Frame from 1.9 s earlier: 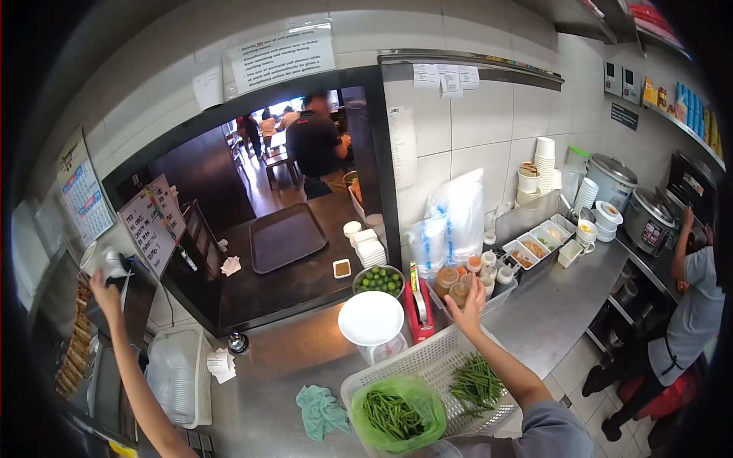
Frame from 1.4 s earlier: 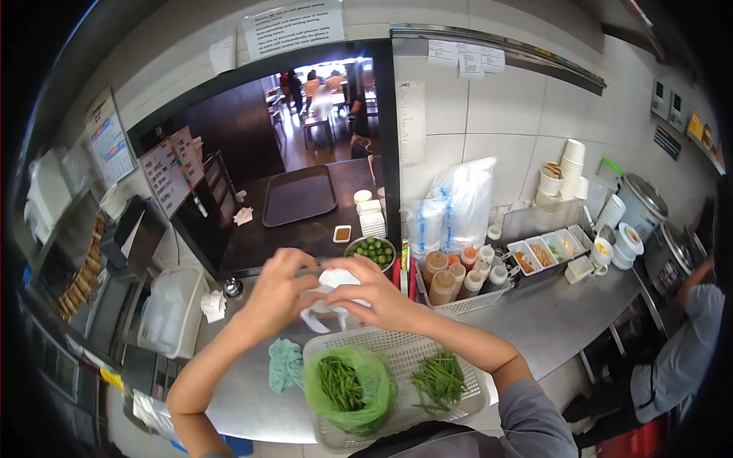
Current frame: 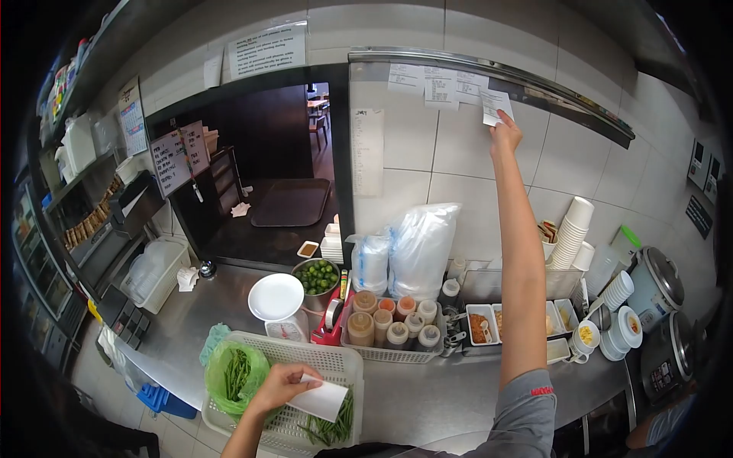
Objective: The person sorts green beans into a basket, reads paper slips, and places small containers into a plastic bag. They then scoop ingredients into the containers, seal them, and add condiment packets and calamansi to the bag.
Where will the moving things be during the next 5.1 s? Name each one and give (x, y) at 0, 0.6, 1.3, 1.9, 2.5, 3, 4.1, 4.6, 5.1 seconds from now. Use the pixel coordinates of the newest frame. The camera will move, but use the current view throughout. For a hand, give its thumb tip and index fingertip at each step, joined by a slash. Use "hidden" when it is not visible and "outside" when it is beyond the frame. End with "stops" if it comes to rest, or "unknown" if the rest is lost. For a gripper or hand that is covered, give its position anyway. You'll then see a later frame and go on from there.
white paper order slip: (496, 108) (489, 91) stops
white paper order slip: (320, 398) (316, 415) outside hidden hidden hidden hidden hidden hidden
left hand: (319, 387)/(321, 382) (302, 402)/(306, 399) outside unknown
right hand: (495, 123)/(495, 111) (439, 243)/(426, 242) outside unknown

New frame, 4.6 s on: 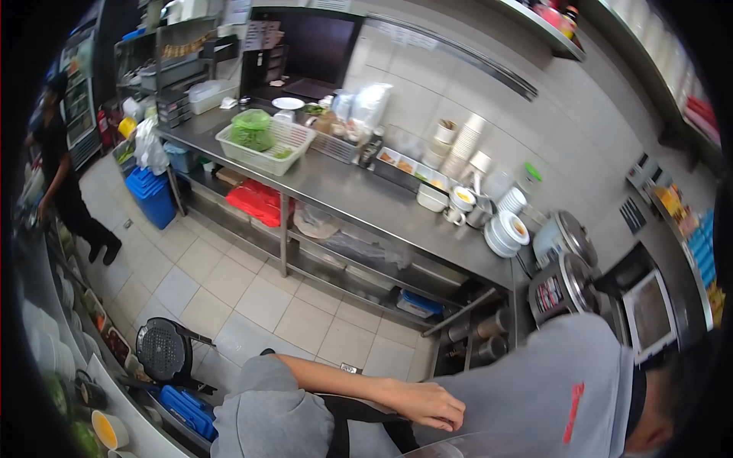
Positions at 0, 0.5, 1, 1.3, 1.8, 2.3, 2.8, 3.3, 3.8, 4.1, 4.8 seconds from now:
left hand: (447, 429)/(451, 426) (282, 257)/(284, 251) (229, 167)/(229, 166) (226, 150)/(226, 148) (255, 108)/(256, 107) (261, 111)/(263, 111) (259, 111)/(260, 113) (253, 107)/(256, 107) (252, 105)/(255, 105) (253, 111)/(256, 112) (244, 91)/(247, 93)
right hand: (482, 430)/(491, 429) (373, 327)/(383, 323) (336, 190)/(342, 189) (265, 110)/(264, 108) (251, 132)/(255, 128) (253, 126)/(256, 125) (258, 111)/(260, 109) (257, 104)/(259, 103) (259, 97)/(259, 97) (261, 100)/(260, 101) (258, 105)/(259, 105)

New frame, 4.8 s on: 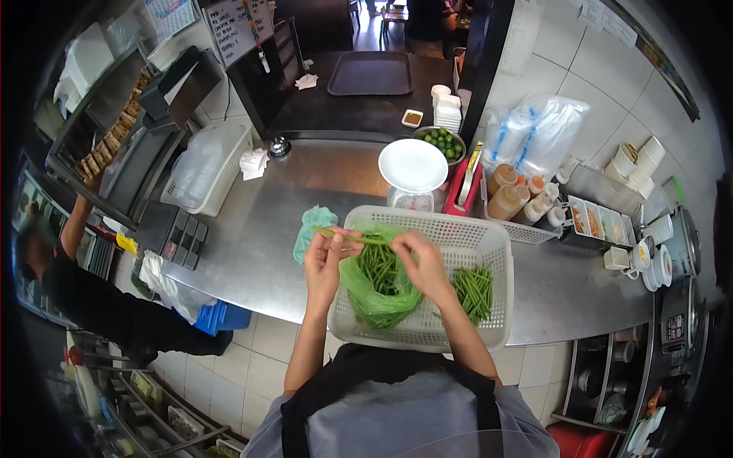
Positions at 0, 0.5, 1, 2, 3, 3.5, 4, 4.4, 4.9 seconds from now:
handful of green beans: (349, 237) (357, 254) (358, 254) (339, 240) (363, 254) (343, 244) (325, 247) (324, 245) (336, 257)
left hand: (340, 234)/(348, 233) (341, 246)/(349, 244) (373, 258)/(373, 251) (346, 241)/(353, 245) (372, 260)/(369, 253) (355, 244)/(352, 240) (339, 244)/(341, 243) (329, 236)/(338, 240) (333, 236)/(340, 237)
right hand: (396, 248)/(397, 244) (378, 263)/(372, 260) (382, 248)/(381, 246) (374, 272)/(375, 269) (383, 254)/(382, 254) (380, 256)/(378, 249) (388, 243)/(391, 244) (367, 267)/(369, 266) (392, 260)/(390, 260)

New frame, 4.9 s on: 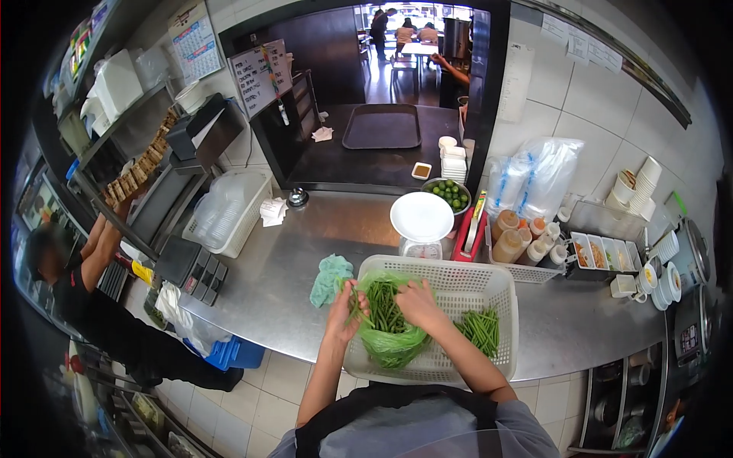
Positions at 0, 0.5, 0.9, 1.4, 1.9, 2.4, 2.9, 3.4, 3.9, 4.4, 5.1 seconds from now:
handful of green beans: (352, 300) (375, 307) (375, 306) (352, 299) (336, 296) (337, 292) (360, 299) (372, 299) (368, 303) (372, 312) (361, 290)
left hand: (349, 281)/(355, 283) (388, 312)/(384, 310) (385, 307)/(383, 302) (363, 297)/(368, 295) (346, 288)/(353, 282) (340, 283)/(349, 282) (376, 298)/(374, 299) (386, 301)/(383, 294) (384, 305)/(384, 302) (386, 322)/(389, 317) (370, 284)/(372, 281)
right hand: (402, 303)/(401, 304) (395, 305)/(395, 306) (395, 298)/(398, 295) (391, 301)/(392, 298) (384, 305)/(380, 300) (379, 307)/(380, 304) (397, 298)/(397, 299) (386, 290)/(389, 289) (390, 291)/(393, 295) (394, 308)/(394, 312) (384, 308)/(380, 308)

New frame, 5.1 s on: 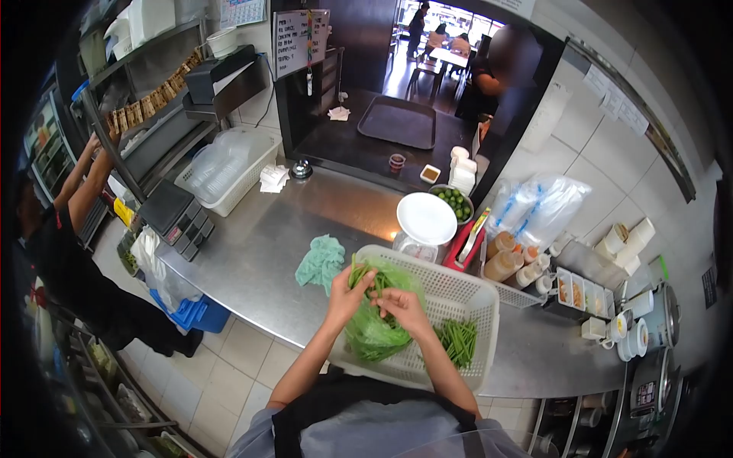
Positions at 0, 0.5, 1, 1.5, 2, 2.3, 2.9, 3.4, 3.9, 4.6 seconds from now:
handful of green beans: (361, 277) (372, 291) (378, 268) (386, 295) (381, 285) (383, 290) (379, 286) (381, 289) (379, 287) (374, 277)
left hand: (371, 273)/(373, 271) (373, 290)/(377, 286) (385, 266)/(392, 269) (382, 283)/(392, 281) (379, 268)/(388, 272) (379, 272)/(387, 277) (378, 268)/(387, 274) (380, 272)/(388, 278) (380, 272)/(387, 277) (376, 266)/(385, 273)
right hand: (378, 300)/(373, 299) (379, 302)/(381, 301) (404, 324)/(409, 322) (394, 315)/(399, 311) (388, 312)/(391, 313) (388, 320)/(391, 319) (385, 314)/(389, 312) (385, 318)/(388, 314) (384, 316)/(387, 314) (397, 304)/(398, 306)

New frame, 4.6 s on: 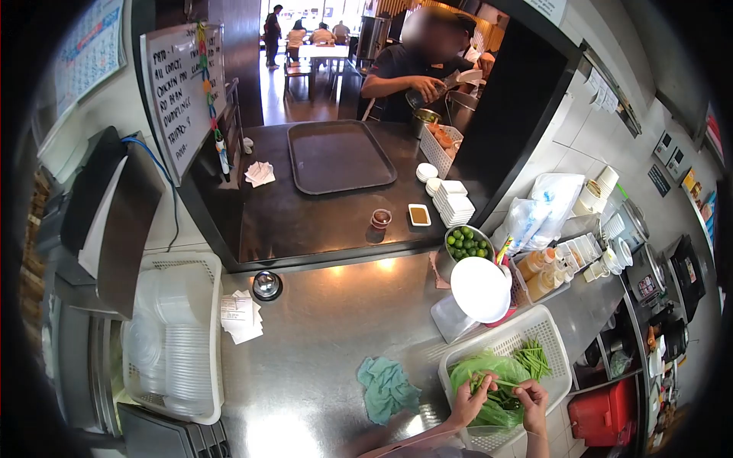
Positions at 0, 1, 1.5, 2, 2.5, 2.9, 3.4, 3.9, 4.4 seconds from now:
handful of green beans: (480, 384) (485, 393) (487, 394) (497, 405) (479, 392) (475, 396) (483, 412) (510, 425) (540, 370)
left hand: (487, 377)/(494, 376) (494, 390)/(494, 382) (487, 403)/(490, 391) (494, 410)/(507, 397) (492, 391)/(492, 384) (490, 394)/(492, 388) (494, 402)/(500, 408) (509, 446)/(509, 430) (507, 435)/(506, 434)
right hand: (517, 390)/(518, 390) (501, 406)/(502, 401) (514, 397)/(515, 394) (498, 403)/(495, 396) (501, 401)/(501, 398) (533, 391)/(528, 392) (501, 398)/(501, 393) (516, 441)/(500, 439) (550, 356)/(549, 350)

